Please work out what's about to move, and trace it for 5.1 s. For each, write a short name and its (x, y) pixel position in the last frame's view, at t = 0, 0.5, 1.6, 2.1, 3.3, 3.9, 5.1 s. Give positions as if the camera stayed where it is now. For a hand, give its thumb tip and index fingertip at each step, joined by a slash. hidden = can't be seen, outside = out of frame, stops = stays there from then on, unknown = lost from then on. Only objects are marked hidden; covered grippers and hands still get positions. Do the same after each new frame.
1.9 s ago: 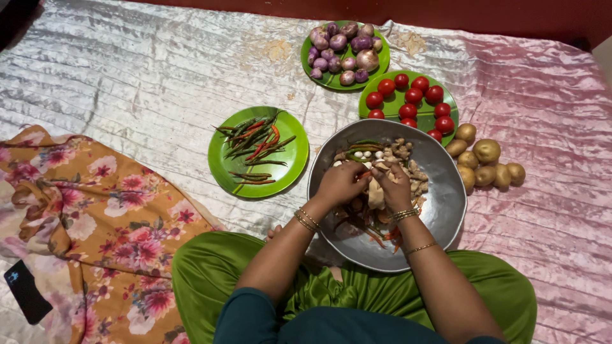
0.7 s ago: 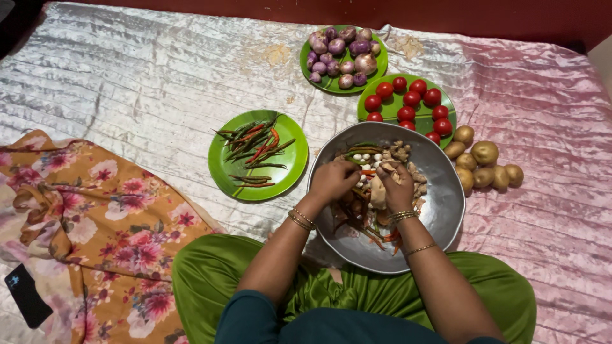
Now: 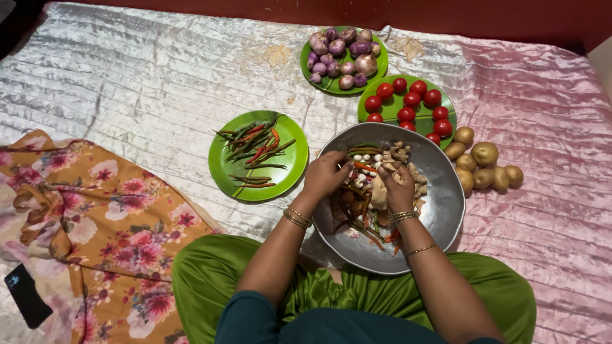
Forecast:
left hand: (352, 164)/(346, 159) (345, 155)/(341, 152) (356, 177)/(355, 169) (362, 177)/(358, 169) (358, 167)/(354, 164) (365, 174)/(366, 168) (363, 172)/(361, 168)
right hand: (381, 169)/(382, 166) (383, 167)/(388, 163) (367, 177)/(366, 171) (365, 180)/(365, 172) (366, 177)/(366, 172) (370, 177)/(367, 174) (365, 179)/(363, 176)

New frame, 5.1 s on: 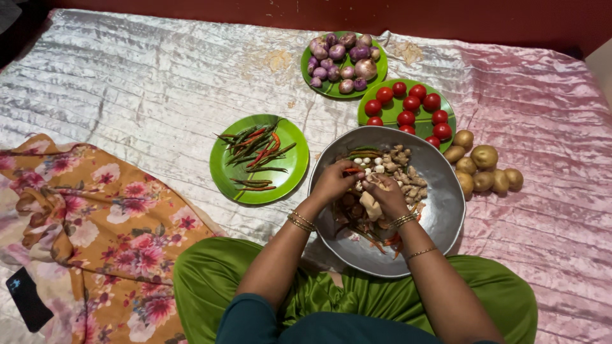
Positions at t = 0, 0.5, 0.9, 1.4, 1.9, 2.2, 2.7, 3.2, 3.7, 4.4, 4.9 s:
red chili pepper: (354, 170) (351, 168) (361, 172) (358, 169) (360, 172) (358, 174) (340, 158) (277, 146) (276, 153) (282, 147) (282, 175)
left hand: (363, 176)/(361, 172) (361, 172)/(360, 167) (363, 181)/(367, 175) (361, 177)/(362, 174) (366, 178)/(364, 177) (366, 179)/(364, 175) (352, 161)/(352, 159) (281, 142)/(287, 146) (270, 147)/(275, 147) (279, 138)/(262, 135) (321, 150)/(315, 134)
right hand: (365, 183)/(363, 180) (365, 183)/(364, 180) (371, 183)/(367, 181) (369, 183)/(367, 180) (370, 183)/(367, 180) (370, 183)/(368, 182) (371, 182)/(369, 182) (369, 184)/(368, 183) (366, 190)/(368, 184) (359, 206)/(358, 194) (371, 193)/(368, 182)

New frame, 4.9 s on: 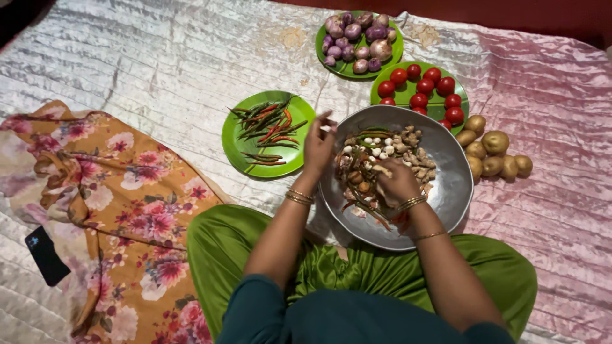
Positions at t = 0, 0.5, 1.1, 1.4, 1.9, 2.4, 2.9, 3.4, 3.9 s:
beige wiping cloth: (382, 176) (411, 192) (430, 208) (436, 218) (424, 206) (398, 199) (412, 193) (408, 170) (400, 154)
long orange-green chili pepper: hidden (411, 156) (442, 180) (453, 188) (390, 191) (384, 189) (367, 147) (393, 175) (383, 152)
left hand: (332, 127)/(327, 112) (375, 179)/(376, 158) (378, 207)/(381, 187) (385, 215)/(387, 194) (389, 202)/(399, 190) (385, 197)/(394, 187) (341, 129)/(349, 128) (393, 184)/(391, 182) (372, 155)/(373, 154)
right hand: (380, 173)/(378, 163) (409, 173)/(412, 163) (437, 183)/(435, 178) (445, 193)/(445, 186) (425, 219)/(427, 207) (391, 203)/(384, 183) (410, 175)/(408, 174) (437, 150)/(429, 147) (402, 155)/(408, 142)

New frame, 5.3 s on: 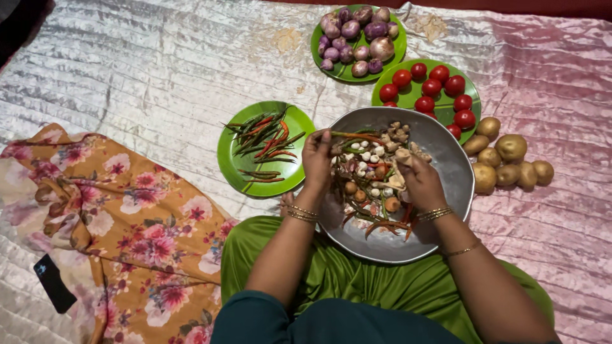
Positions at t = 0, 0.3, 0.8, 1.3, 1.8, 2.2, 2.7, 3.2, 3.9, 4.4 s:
beige wiping cloth: (404, 170) (401, 164) (395, 170) (429, 153) (436, 138) (440, 127) (445, 116) (483, 142) (468, 198) (488, 174)
long orange-green chili pepper: (356, 137) (373, 130) (417, 139) (403, 156) (363, 119) (353, 113) (348, 109) (356, 109) (359, 142) (372, 160)
green plate of tomatoes: (427, 101) (427, 101) (427, 101) (427, 101) (425, 101) (425, 101) (445, 83) (449, 73) stops
large metal bowl of vegetables: (393, 185) (393, 185) (393, 185) (393, 185) (393, 185) (393, 185) (393, 185) (393, 185) (389, 178) (408, 172)
left hand: (329, 133)/(330, 132) (339, 140)/(339, 137) (378, 168)/(379, 162) (379, 170)/(380, 167) (346, 140)/(340, 136) (337, 133)/(331, 130) (332, 132)/(327, 130) (338, 133)/(334, 130) (335, 152)/(334, 152) (348, 167)/(345, 160)
right hand: (401, 167)/(398, 162) (402, 157)/(397, 161) (396, 160)/(393, 156) (433, 140)/(430, 140) (459, 137)/(457, 136) (445, 141)/(448, 144) (441, 121)/(453, 121) (483, 127)/(480, 135) (458, 181)/(460, 190) (480, 166)/(497, 167)

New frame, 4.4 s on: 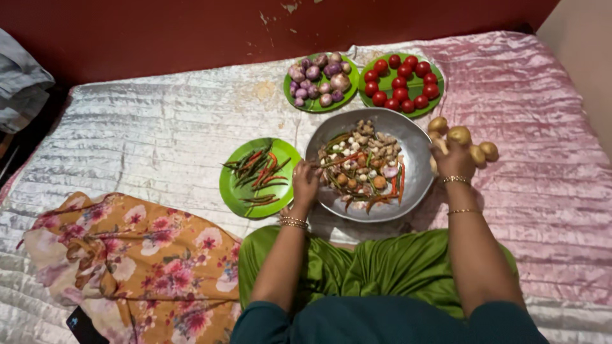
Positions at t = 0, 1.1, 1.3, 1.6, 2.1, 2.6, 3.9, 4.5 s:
beige wiping cloth: (438, 153) (373, 177) (388, 170) (367, 182) (357, 189) (381, 172) (406, 160) (425, 149)
long orange-green chili pepper: (339, 161) (360, 174) (364, 171) (357, 157) (368, 166) (360, 166) (235, 166) hidden
large metal bowl of vegetables: (370, 164) (358, 161) stops
left hand: (320, 171)/(317, 166) (346, 185)/(343, 183) (343, 182)/(342, 182) (333, 175)/(336, 176) (342, 182)/(341, 185) (334, 177)/(335, 179) (229, 172)/(215, 171) (443, 203)/(441, 197)
right hand: (429, 148)/(444, 146) (377, 161)/(374, 159) (398, 152)/(394, 153) (379, 163)/(371, 163) (362, 166)/(354, 170) (394, 148)/(385, 153) (420, 143)/(410, 145) (438, 133)/(436, 133)

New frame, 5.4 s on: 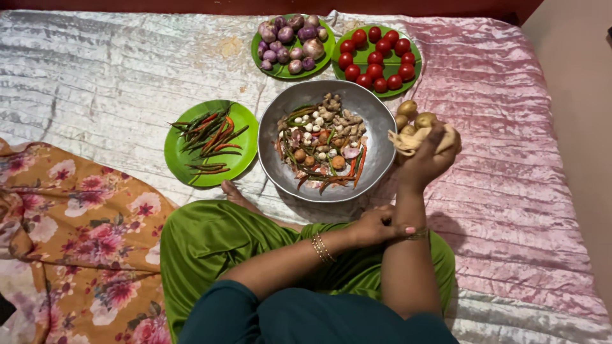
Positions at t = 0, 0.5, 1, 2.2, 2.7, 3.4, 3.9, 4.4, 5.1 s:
beige wiping cloth: (417, 140) (390, 136) (386, 133) (330, 159) (328, 160) (346, 149) (318, 159) (334, 156) (366, 148)
green chili pepper: hidden hidden hidden (316, 162) (314, 157) (311, 148) (306, 152) (317, 158) (320, 157)
left hand: (410, 234)/(405, 222) (394, 218)/(396, 212) (303, 125)/(301, 117) (312, 172)/(310, 182) (316, 176)/(314, 174) (309, 164)/(303, 170) (307, 170)/(303, 163) (316, 171)/(303, 175) (316, 172)/(305, 174)
right hand: (435, 125)/(431, 124) (398, 118)/(401, 115) (394, 116)/(394, 115) (353, 152)/(336, 145) (316, 161)/(314, 157) (348, 137)/(348, 136) (306, 159)/(307, 158) (321, 150)/(322, 150) (362, 136)/(363, 138)

